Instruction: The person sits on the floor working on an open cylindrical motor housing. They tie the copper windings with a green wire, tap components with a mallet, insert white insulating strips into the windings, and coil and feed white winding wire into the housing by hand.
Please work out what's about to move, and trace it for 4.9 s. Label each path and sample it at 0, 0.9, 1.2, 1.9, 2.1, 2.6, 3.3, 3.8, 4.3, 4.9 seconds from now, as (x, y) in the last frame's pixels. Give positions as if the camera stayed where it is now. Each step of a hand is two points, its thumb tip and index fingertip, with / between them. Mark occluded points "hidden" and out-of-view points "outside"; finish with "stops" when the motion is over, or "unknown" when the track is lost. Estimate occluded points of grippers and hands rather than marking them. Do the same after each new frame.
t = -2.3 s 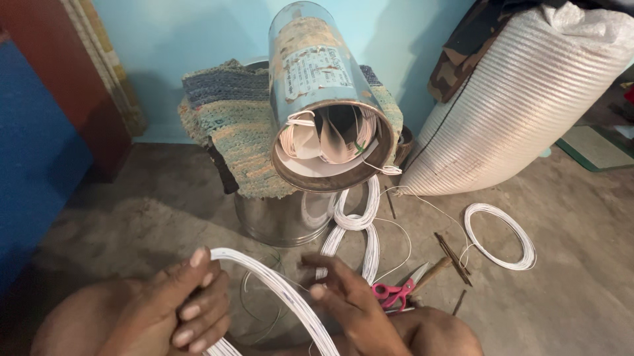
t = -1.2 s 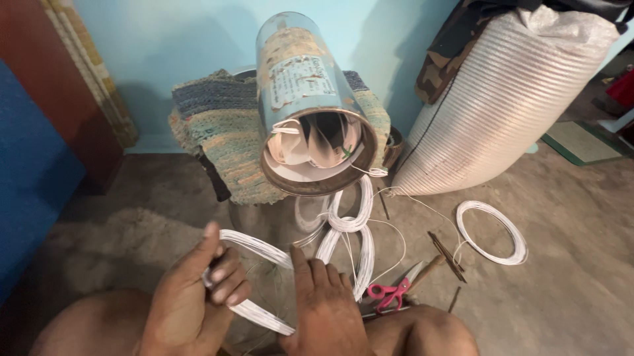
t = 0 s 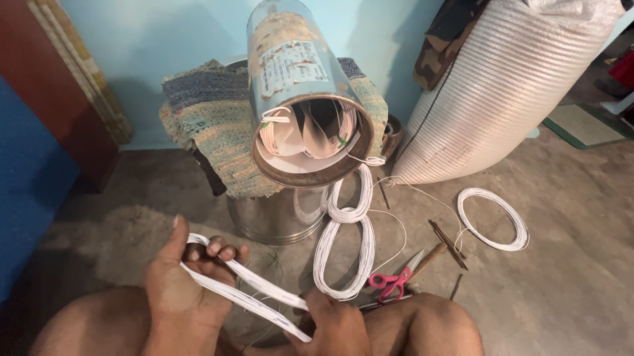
white wire coil: (253, 290) (265, 291) (285, 293) (285, 297) (274, 284) (268, 292) (278, 289) (313, 314) (316, 313) (326, 313)
left hand: (171, 212)/(186, 249) (192, 223)/(203, 237) (221, 218)/(227, 251) (225, 208)/(231, 240) (211, 200)/(231, 215) (223, 220)/(238, 236) (201, 194)/(220, 210) (284, 254)/(300, 294) (286, 259)/(312, 299) (313, 277)/(330, 305)
right hand: (290, 329)/(306, 302) (291, 337)/(315, 276) (270, 321)/(270, 290) (279, 337)/(283, 321) (279, 335)/(284, 316) (290, 324)/(303, 288) (315, 297)/(316, 282) (344, 279)/(326, 297) (356, 268)/(324, 300) (355, 259)/(344, 305)

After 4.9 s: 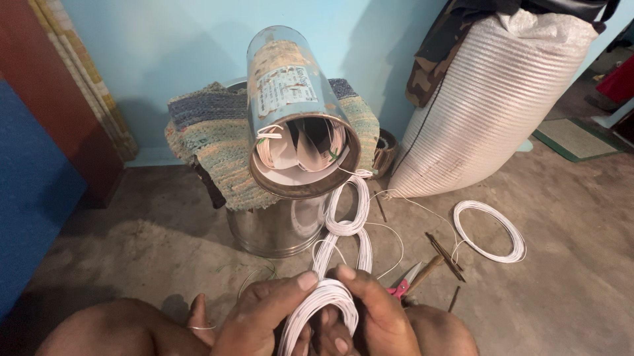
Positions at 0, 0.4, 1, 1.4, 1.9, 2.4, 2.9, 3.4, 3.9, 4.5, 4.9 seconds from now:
white wire coil: (319, 318) (346, 288) (342, 284) (315, 312) (331, 320) (327, 336) (321, 308) (310, 311) (306, 327) (318, 321) (302, 313)
left hand: (306, 283)/(322, 310) (304, 304)/(296, 281) (300, 324)/(285, 300) (276, 274)/(292, 289) (301, 325)/(332, 342) unknown
right hand: (347, 267)/(335, 311) (391, 222)/(372, 267) (393, 222)/(373, 254) (366, 267)/(319, 289) (354, 281)/(331, 318) (359, 299)/(336, 309) (373, 263)/(331, 294) (340, 259)/(311, 291) (341, 275)/(314, 302) (340, 299)/(318, 312) (328, 282)/(311, 301)

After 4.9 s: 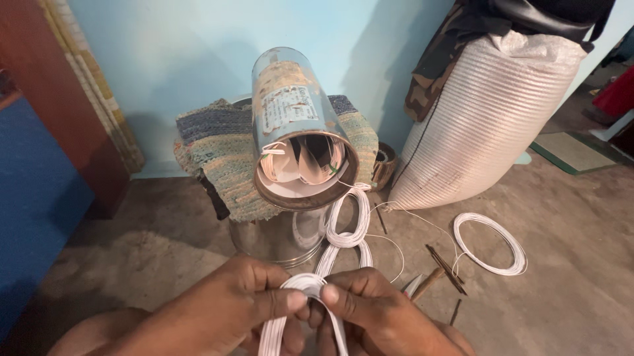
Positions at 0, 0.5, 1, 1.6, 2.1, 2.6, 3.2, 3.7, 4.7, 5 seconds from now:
white wire coil: (302, 321) (303, 290) (312, 274) (322, 256) (315, 253) (304, 241) (302, 240) (302, 229) (300, 222) (312, 217)
left hand: (302, 295)/(308, 313) (278, 215)/(287, 242) (288, 192)/(296, 218) (284, 199)/(300, 207) (268, 203)/(271, 212) (258, 232)/(267, 179) (256, 229)/(267, 171) (254, 232)/(263, 188) (288, 154)/(262, 123) (300, 151)/(279, 116)
right hand: (327, 292)/(311, 310) (344, 308)/(356, 265) (348, 293)/(358, 259) (343, 244)/(350, 225) (331, 227)/(337, 211) (319, 198)/(322, 180) (319, 212)/(326, 186) (319, 206)/(321, 183) (309, 212)/(323, 199) (317, 202)/(325, 191)

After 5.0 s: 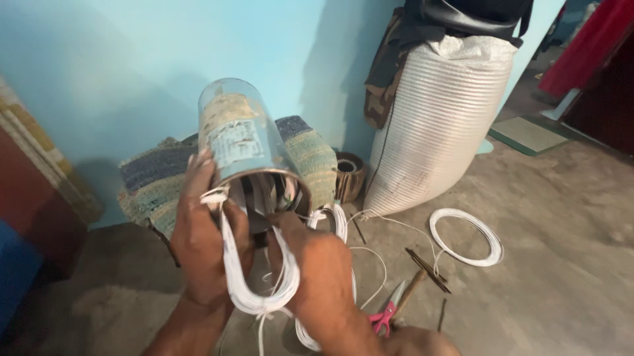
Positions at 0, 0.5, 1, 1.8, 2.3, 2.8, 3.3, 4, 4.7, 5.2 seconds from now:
white wire coil: (260, 257) (271, 262) (278, 268) (283, 268) (285, 255) (272, 250) (272, 250) (269, 255) (260, 247) (262, 244)
blue cylindrical motor housing: (247, 160) (244, 158) (242, 157) (243, 156) (238, 155) (236, 156) (243, 159) (226, 173) stops
left hand: (237, 192)/(208, 160) (237, 204)/(213, 162) (240, 204)/(212, 160) (245, 205)/(219, 163) (261, 202)/(212, 166) (237, 208)/(198, 172) (207, 232)/(202, 173) (248, 97)/(232, 89) (244, 96)/(230, 86) (243, 94)/(228, 87)
right hand: (267, 238)/(274, 225) (290, 232)/(278, 210) (284, 244)/(286, 236) (285, 245)/(289, 238) (281, 225)/(284, 221) (360, 268)/(355, 262) (242, 272)/(255, 226) (230, 235)/(243, 198) (222, 237)/(230, 198) (220, 225)/(244, 184)

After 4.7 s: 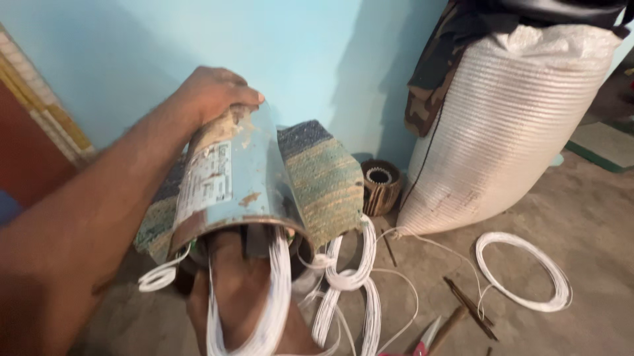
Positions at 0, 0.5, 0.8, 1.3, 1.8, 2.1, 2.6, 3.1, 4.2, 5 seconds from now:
white wire coil: (248, 307) (237, 322) (243, 313) (234, 284) (268, 284) (254, 305) (271, 303) (269, 305) (277, 299) (275, 309)
blue cylindrical motor housing: (236, 188) (235, 184) (237, 187) (239, 189) (267, 179) (272, 182) stops
right hand: (202, 290)/(213, 243) (184, 294)/(214, 246) (211, 283)/(214, 246) (195, 282)/(210, 238) (342, 324)/(331, 325) (247, 284)/(269, 305) (286, 306)/(300, 260) (247, 271)/(259, 262) (263, 276)/(264, 265) (296, 309)/(306, 296)

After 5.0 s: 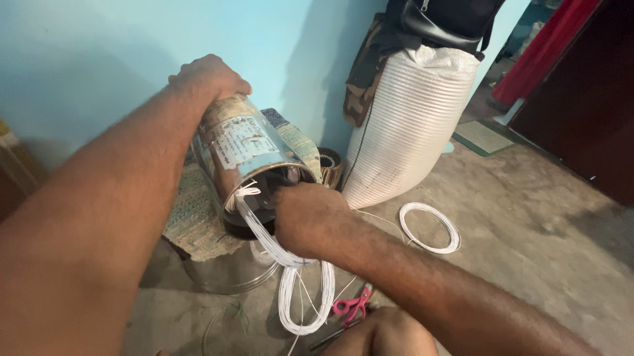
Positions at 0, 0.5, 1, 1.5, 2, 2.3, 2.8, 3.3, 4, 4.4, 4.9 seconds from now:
white wire coil: (277, 237) (276, 243) (281, 241) (275, 235) (275, 237) (276, 234) (274, 234) (272, 233) (263, 229) (258, 234) (250, 227)
blue cylindrical motor housing: (250, 156) (252, 157) (255, 159) (253, 157) (256, 155) (256, 151) (255, 152) (258, 154) (230, 161) (223, 166) (219, 167)
left hand: (247, 95)/(225, 88) (250, 95)/(228, 86) (251, 97)/(233, 89) (249, 95)/(230, 86) (249, 94)/(230, 84) (250, 92)/(228, 80) (250, 91)/(225, 79) (255, 93)/(231, 82) (234, 85)/(219, 83) (229, 85)/(216, 79) (227, 83)/(213, 75)
right hand: (295, 231)/(298, 227) (288, 230)/(288, 221) (293, 237)/(293, 229) (283, 226)/(281, 219) (288, 224)/(288, 216) (288, 222)/(290, 216) (291, 216)/(280, 195) (285, 226)/(286, 218) (284, 261)/(282, 249) (255, 269)/(270, 231) (222, 225)/(223, 189)

